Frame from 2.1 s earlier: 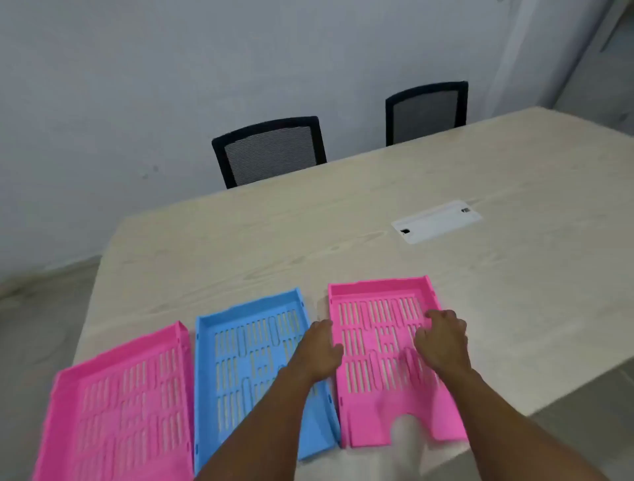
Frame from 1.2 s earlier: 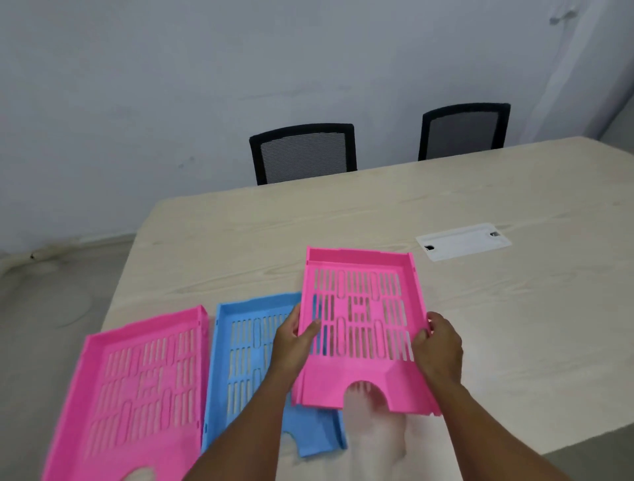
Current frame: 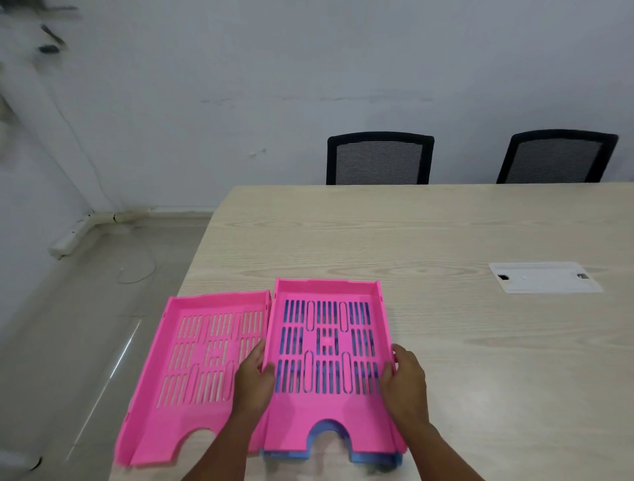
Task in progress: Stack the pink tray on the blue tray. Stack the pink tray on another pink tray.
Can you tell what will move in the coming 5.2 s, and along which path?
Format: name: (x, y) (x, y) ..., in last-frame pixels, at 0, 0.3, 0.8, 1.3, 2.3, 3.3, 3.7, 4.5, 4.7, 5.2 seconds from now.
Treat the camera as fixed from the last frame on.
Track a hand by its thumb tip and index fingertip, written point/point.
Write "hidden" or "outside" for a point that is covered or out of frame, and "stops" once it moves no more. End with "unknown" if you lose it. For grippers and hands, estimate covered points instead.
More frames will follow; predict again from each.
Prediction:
pink plastic tray: (208, 367) (208, 367) (208, 367) (208, 367) (208, 367) (207, 366) (192, 383) (264, 327) (309, 333) (327, 346)
left hand: (270, 367)/(263, 339) (276, 370)/(271, 341) (268, 366)/(263, 339) (271, 365)/(266, 340) (230, 356)/(227, 341) (149, 382)/(138, 367) (112, 399)/(124, 383) (196, 336)/(196, 319) (242, 335)/(242, 319) (263, 339)/(265, 325)
right hand: (392, 363)/(386, 350) (400, 363)/(397, 349) (394, 364)/(390, 351) (394, 365)/(391, 352) (325, 334)/(328, 319) (225, 366)/(255, 333) (239, 372)/(253, 350) (322, 307)/(327, 288) (374, 316)/(373, 299) (395, 334)/(389, 315)

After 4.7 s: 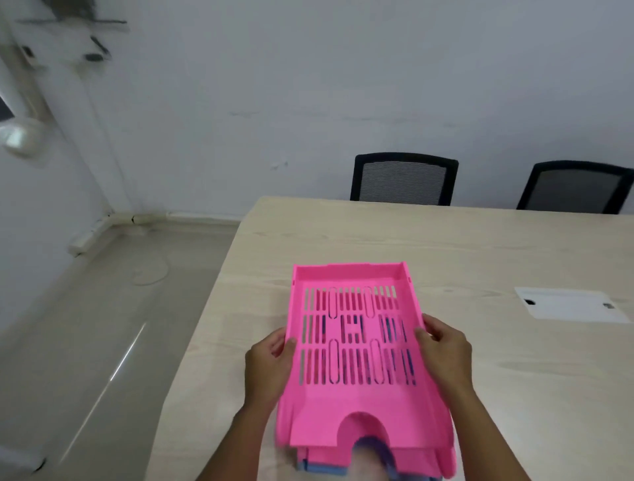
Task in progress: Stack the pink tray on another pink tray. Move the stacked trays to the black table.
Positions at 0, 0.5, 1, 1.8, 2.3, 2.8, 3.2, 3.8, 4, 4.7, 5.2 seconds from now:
pink plastic tray: (362, 382) (362, 382) (362, 382) (372, 379) (369, 378) (296, 399) outside outside outside outside outside
blue plastic tray: (364, 397) (364, 397) (364, 397) (370, 394) (367, 392) (298, 412) outside outside outside outside outside
pink plastic tray: (354, 344) (371, 358) (374, 356) (373, 357) (370, 360) (291, 380) outside outside outside outside outside
left hand: (292, 341)/(290, 326) (311, 346)/(311, 333) (316, 343)/(315, 331) (336, 347)/(326, 348) (324, 363)/(328, 357) (238, 421)/(244, 411) outside outside outside outside unknown
right hand: (422, 331)/(419, 314) (440, 351)/(432, 331) (445, 350)/(438, 332) (436, 344)/(414, 358) (424, 355)/(409, 365) (346, 348)/(332, 361) (205, 410)/(197, 427) outside outside outside outside

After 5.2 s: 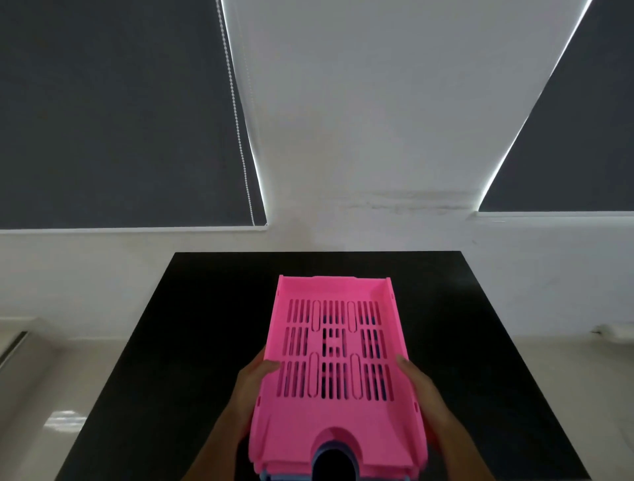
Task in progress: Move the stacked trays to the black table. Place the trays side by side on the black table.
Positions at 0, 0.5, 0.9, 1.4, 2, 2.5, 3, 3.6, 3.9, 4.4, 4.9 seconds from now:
pink plastic tray: (335, 377) (330, 343) (328, 338) (328, 338) (328, 338) (328, 338) (328, 338) (328, 338) (328, 340) (276, 322) (209, 344)
blue plastic tray: (335, 390) (330, 357) (327, 352) stops
pink plastic tray: (334, 359) (328, 330) (331, 320) (403, 307) (442, 336) (436, 353) (444, 350) stops
left hand: (287, 367)/(287, 346) (284, 336)/(285, 315) (285, 318)/(293, 294) (362, 303)/(361, 274) (423, 322)/(422, 310) (421, 340)/(400, 327) (426, 329)/(423, 319) (308, 327)/(297, 304) (285, 345)/(287, 344) (220, 335)/(227, 332) (134, 365)/(146, 363)
right hand: (396, 359)/(381, 359) (379, 326)/(375, 319) (384, 308)/(377, 297) (470, 299)/(460, 286) (517, 330)/(503, 322) (509, 345)/(496, 339) (510, 331)/(505, 328) (390, 325)/(393, 313) (382, 340)/(380, 330) (328, 324)/(317, 323) (247, 338)/(239, 328)

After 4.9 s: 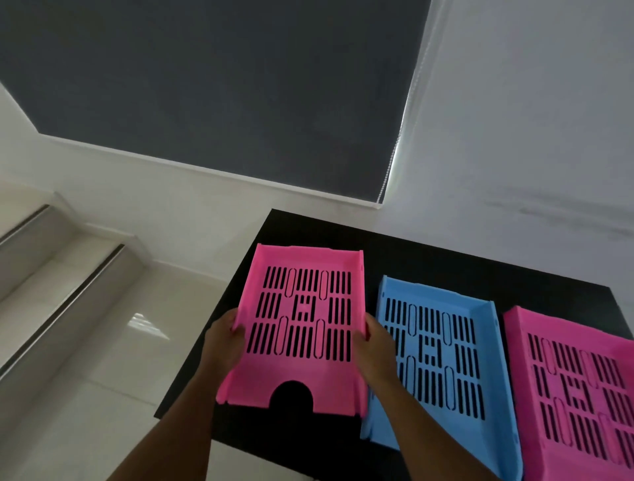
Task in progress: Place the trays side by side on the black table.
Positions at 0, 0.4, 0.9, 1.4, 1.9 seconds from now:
left hand: (239, 327)/(249, 328) (241, 335)/(251, 329) (283, 313)/(280, 294) (387, 355)/(362, 316) (390, 355)/(377, 327)
right hand: (356, 332)/(347, 319) (355, 349)/(348, 333) (390, 326)/(391, 312) (498, 387)/(536, 381) (509, 393)/(518, 382)

